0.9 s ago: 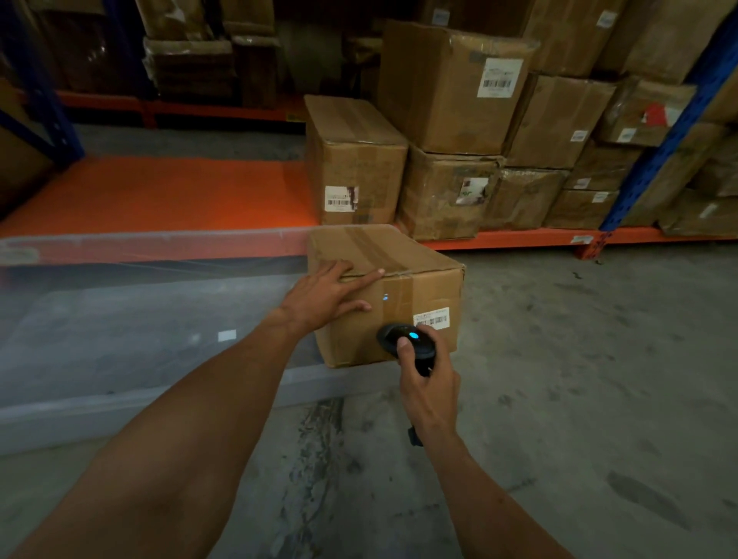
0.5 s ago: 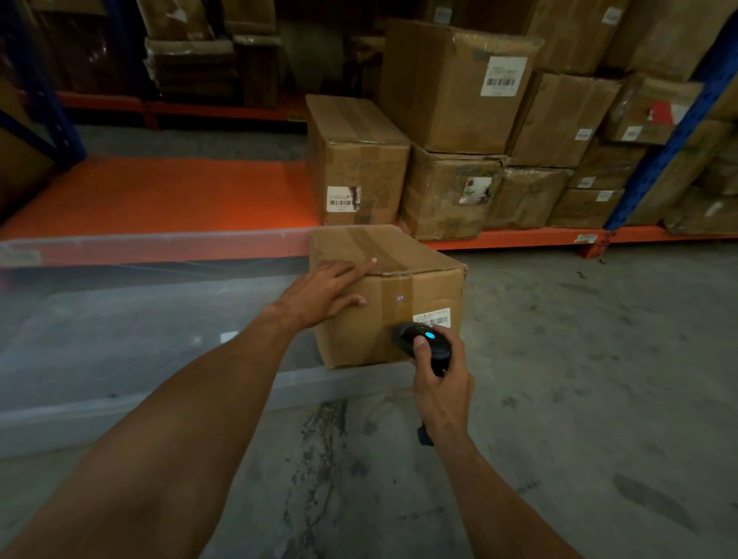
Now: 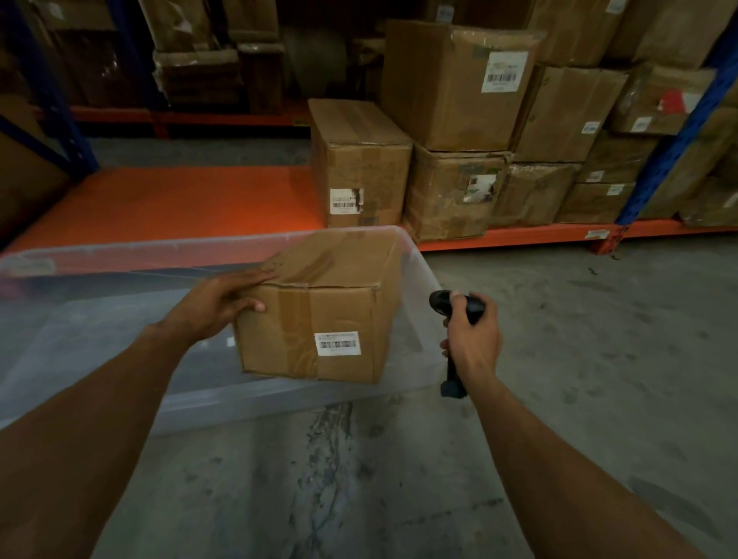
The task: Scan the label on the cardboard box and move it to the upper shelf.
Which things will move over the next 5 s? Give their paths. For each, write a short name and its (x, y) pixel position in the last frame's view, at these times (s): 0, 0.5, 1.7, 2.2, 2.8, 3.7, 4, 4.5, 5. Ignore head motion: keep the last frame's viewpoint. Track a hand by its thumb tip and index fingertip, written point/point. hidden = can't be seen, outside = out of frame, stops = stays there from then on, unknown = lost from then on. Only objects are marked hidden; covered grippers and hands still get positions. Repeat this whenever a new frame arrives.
taped cardboard box with barcode label: (324, 304) (323, 305) (321, 307) (317, 305) (309, 303) outside hidden hidden hidden
black handheld barcode scanner: (454, 323) (426, 294) (404, 333) (412, 332) (412, 332) (412, 332) (412, 332) hidden hidden
left hand: (262, 306)/(273, 270) (259, 308)/(270, 273) (259, 309)/(268, 274) (269, 281)/(273, 276) (271, 273)/(266, 264) outside unknown
right hand: (457, 292)/(465, 296) (414, 277)/(431, 275) (401, 316)/(418, 307) (339, 270)/(369, 260) (340, 276)/(362, 266) outside unknown

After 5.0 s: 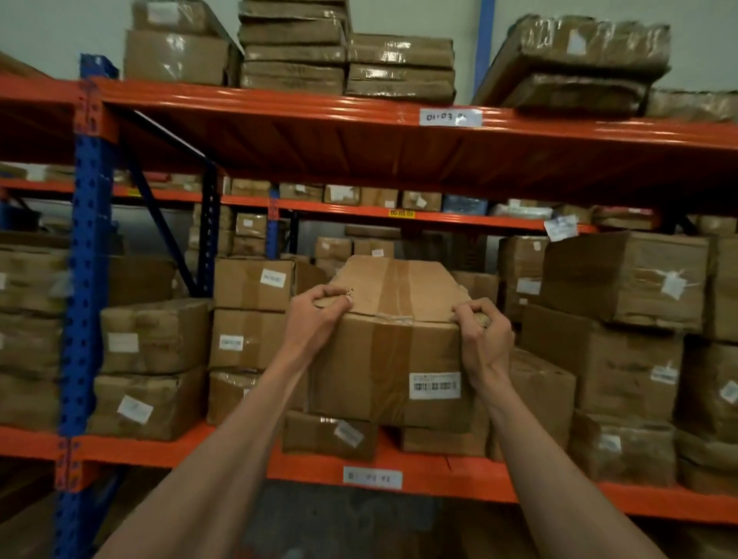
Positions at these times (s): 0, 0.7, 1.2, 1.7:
taped cardboard box with barcode label: (392, 342) (343, 313) stops
left hand: (352, 299)/(351, 292) (335, 290)/(334, 272) (335, 297)/(332, 271) (336, 309)/(330, 282)
right hand: (456, 308)/(450, 317) (365, 295)/(371, 279) (368, 299)/(374, 274) (366, 304)/(376, 280)

